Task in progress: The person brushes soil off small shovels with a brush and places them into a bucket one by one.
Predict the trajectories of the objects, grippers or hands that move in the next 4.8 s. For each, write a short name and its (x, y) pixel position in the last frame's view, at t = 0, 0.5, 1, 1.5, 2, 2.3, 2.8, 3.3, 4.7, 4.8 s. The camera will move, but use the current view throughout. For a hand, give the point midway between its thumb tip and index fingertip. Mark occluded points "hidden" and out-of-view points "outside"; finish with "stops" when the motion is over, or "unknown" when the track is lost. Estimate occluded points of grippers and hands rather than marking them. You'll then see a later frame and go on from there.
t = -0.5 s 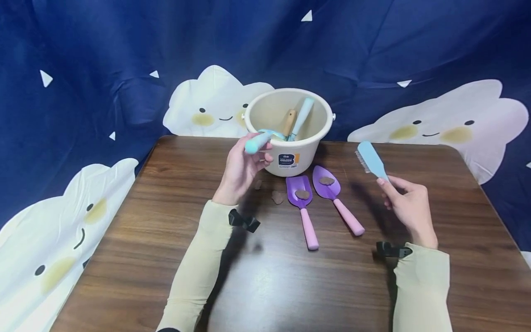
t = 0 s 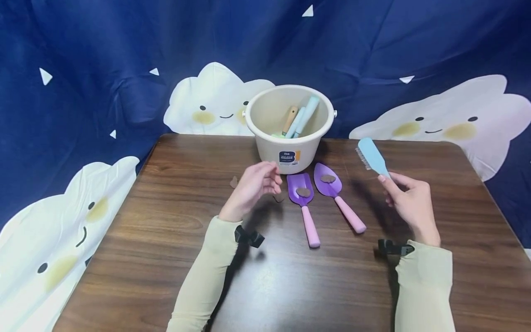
light blue brush: (377, 163) (385, 160) (375, 162) (366, 165) (358, 164) (336, 178) (318, 194) (313, 199) (313, 195) (312, 195)
left hand: (286, 170) (311, 224) (315, 229) (313, 225) (311, 226) (309, 228) (313, 229) (315, 235) stops
right hand: (386, 177) (393, 177) (385, 178) (378, 179) (371, 179) (352, 187) (336, 199) (331, 202) (331, 196) (330, 195)

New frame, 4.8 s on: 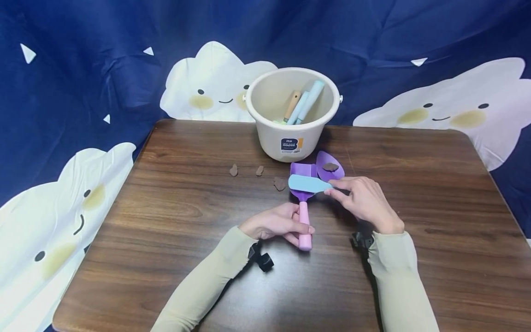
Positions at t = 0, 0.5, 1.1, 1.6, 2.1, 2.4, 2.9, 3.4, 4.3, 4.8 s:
light blue brush: (315, 185) (321, 176) (315, 188) (322, 179) (328, 168) (317, 187) (315, 188) (327, 174) (345, 158) (325, 171)
square purple shovel with pink handle: (303, 202) (308, 206) (302, 202) (308, 209) (309, 210) (302, 203) (303, 203) (310, 209) (303, 190) (302, 186)
brown soil clump: hidden hidden (305, 168) (300, 175) (295, 182) stops
left hand: (317, 230) (320, 233) (316, 230) (321, 235) (321, 236) (318, 229) (318, 228) (321, 236) (308, 213) (313, 204)
right hand: (334, 186) (340, 180) (333, 191) (340, 183) (347, 176) (336, 191) (334, 191) (346, 179) (364, 167) (346, 178)

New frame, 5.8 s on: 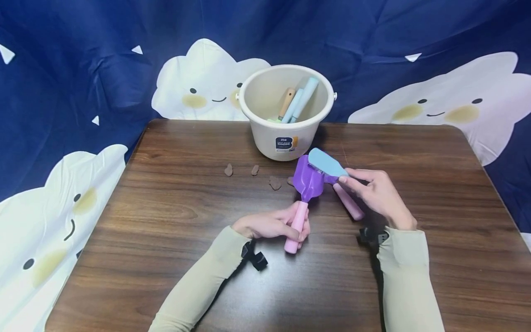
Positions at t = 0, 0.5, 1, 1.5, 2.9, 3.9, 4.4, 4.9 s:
light blue brush: (331, 166) (329, 162) (308, 189) (312, 183) (306, 185) (335, 156) (315, 180) (329, 166)
square purple shovel with pink handle: (304, 201) (305, 201) (303, 200) (305, 201) (296, 195) (303, 202) (294, 194) (296, 197)
left hand: (310, 231) (312, 228) (311, 226) (310, 227) (306, 220) (308, 229) (304, 220) (303, 224)
right hand: (346, 175) (350, 172) (331, 191) (333, 186) (326, 188) (353, 166) (334, 184) (345, 174)

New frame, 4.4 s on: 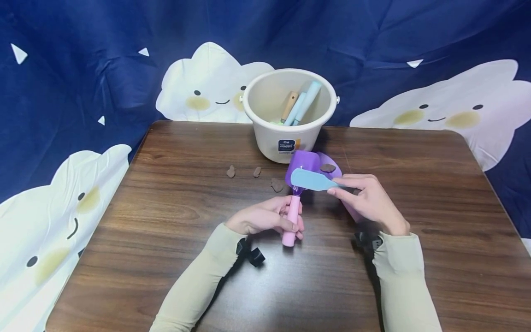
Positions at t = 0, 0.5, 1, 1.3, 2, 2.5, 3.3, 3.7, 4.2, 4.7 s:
light blue brush: (317, 182) (331, 168) (345, 161) (350, 159) (350, 160) (350, 161) (358, 158) (370, 151) stops
square purple shovel with pink handle: (296, 196) (298, 199) (301, 199) (291, 180) (276, 136) (273, 132) (297, 110) stops
pointed purple shovel with pink handle: (334, 174) (334, 174) (334, 174) (334, 174) (334, 174) (334, 174) (334, 174) (334, 174) (334, 174) (352, 191)
left hand: (305, 222) (304, 225) (306, 227) (305, 209) (291, 156) (286, 133) (291, 142) (331, 192) (353, 218) (360, 218)
right hand: (336, 186) (346, 176) (362, 170) (369, 169) (369, 171) (368, 171) (376, 169) (386, 164) stops

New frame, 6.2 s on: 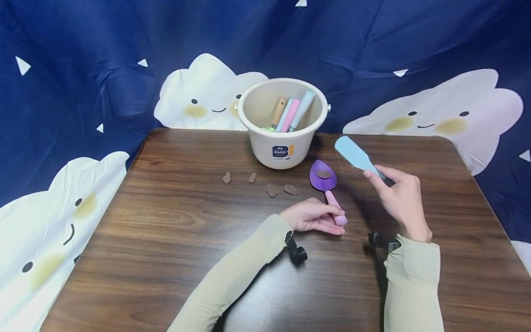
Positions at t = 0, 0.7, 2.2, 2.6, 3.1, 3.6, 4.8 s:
light blue brush: (358, 158) (359, 158) (324, 189) (318, 196) (318, 196) (321, 193) (326, 187)
pointed purple shovel with pink handle: (328, 192) (328, 197) (305, 204) (307, 206) (308, 208) (311, 211) (315, 220)
brown soil clump: (324, 174) (331, 179) hidden (312, 182) (313, 183) (315, 182) (321, 176)
left hand: (350, 215) (340, 221) (315, 232) (315, 234) (316, 236) (319, 240) (323, 250)
right hand: (374, 169) (375, 169) (343, 197) (335, 204) (335, 203) (339, 199) (345, 190)

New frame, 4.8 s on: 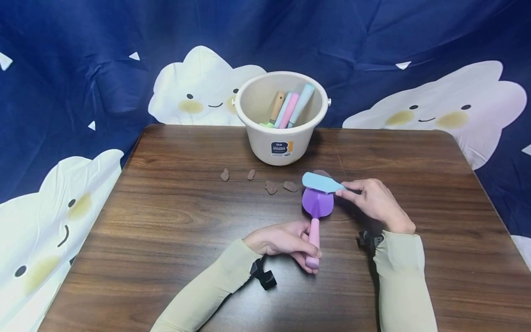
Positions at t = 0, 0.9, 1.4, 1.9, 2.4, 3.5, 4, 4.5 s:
light blue brush: (326, 184) (328, 177) (312, 190) (321, 179) (332, 165) (320, 183) (331, 170) (341, 163)
pointed purple shovel with pink handle: (315, 219) (308, 205) (307, 204) (311, 209) stops
left hand: (324, 249) (318, 234) stops
right hand: (345, 188) (348, 183) (332, 196) (341, 183) (352, 173) (339, 189) (351, 178) (361, 172)

